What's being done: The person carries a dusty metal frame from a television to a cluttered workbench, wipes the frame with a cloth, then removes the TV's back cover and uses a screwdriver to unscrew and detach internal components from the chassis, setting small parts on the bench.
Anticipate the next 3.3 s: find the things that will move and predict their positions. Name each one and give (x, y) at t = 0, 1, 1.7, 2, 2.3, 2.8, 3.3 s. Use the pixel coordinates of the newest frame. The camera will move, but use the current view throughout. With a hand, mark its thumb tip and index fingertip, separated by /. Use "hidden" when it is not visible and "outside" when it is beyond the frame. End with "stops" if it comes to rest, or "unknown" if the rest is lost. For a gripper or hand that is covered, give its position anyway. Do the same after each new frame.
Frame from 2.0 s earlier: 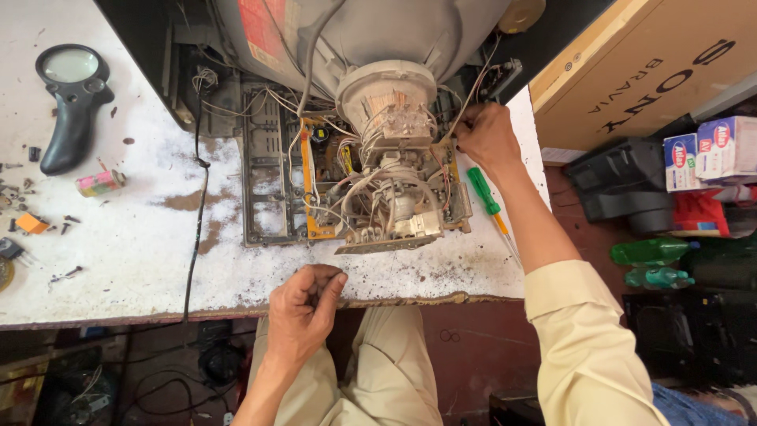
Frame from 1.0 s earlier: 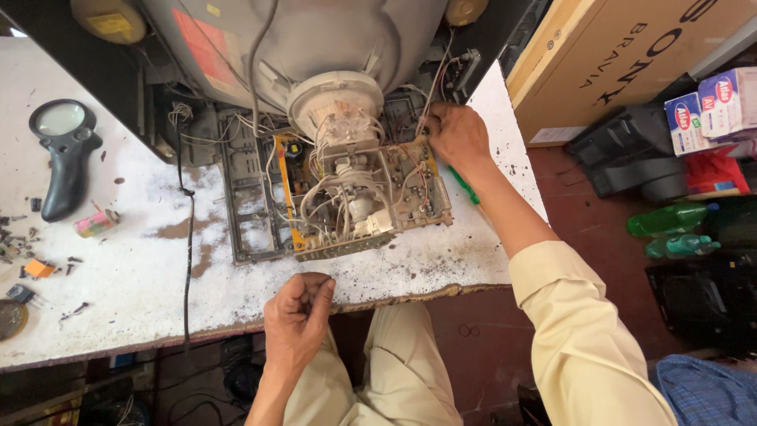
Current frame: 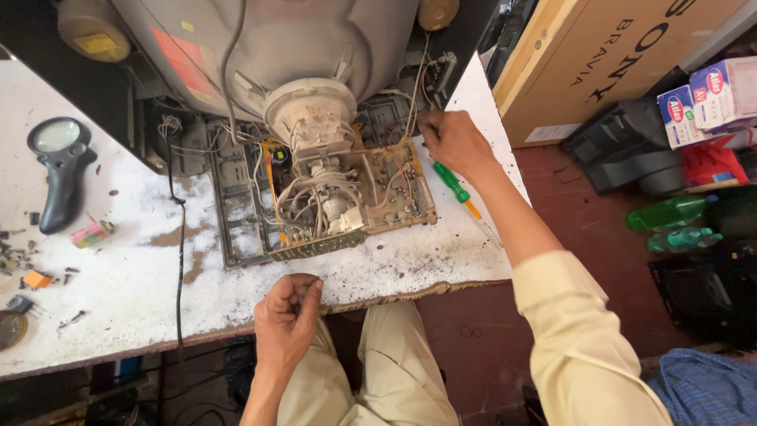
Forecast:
green-handled screwdriver with yellow sleeve: (462, 196) (455, 95) (453, 93) (459, 91) (455, 93) (457, 97) (462, 104)
right hand: (425, 132)/(424, 128) (442, 100)/(460, 63) (440, 100)/(456, 60) (446, 99)/(463, 60) (444, 101)/(459, 61) (446, 102)/(463, 65) (448, 108)/(469, 78)

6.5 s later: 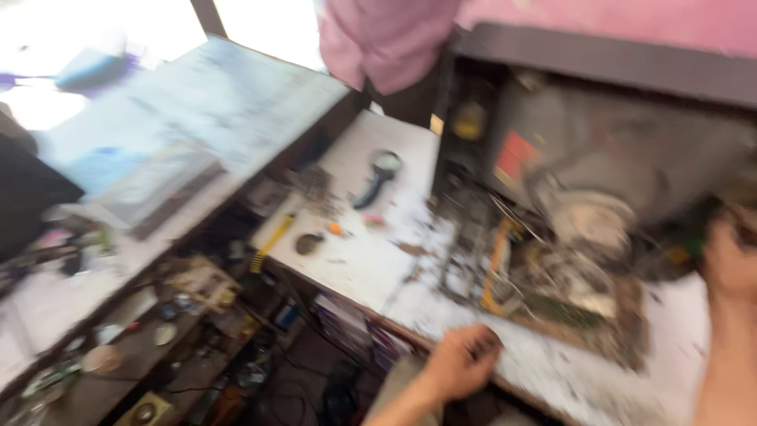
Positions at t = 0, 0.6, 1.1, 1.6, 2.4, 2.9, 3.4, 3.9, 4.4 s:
green-handled screwdriver with yellow sleeve: (679, 253) (696, 258) (693, 258) (701, 259) (534, 336) (420, 390) (390, 243) (396, 213) outside
left hand: (496, 352)/(494, 349) (495, 360)/(491, 359) (497, 360)/(493, 359) (502, 360)/(499, 359) (502, 362)/(500, 360) (423, 369)/(425, 365) (385, 258)/(383, 250) (386, 216)/(389, 215) outside/(410, 422)
right hand: (691, 223)/(730, 240) (733, 221)/outside (731, 226)/(752, 238) (744, 231)/outside unknown

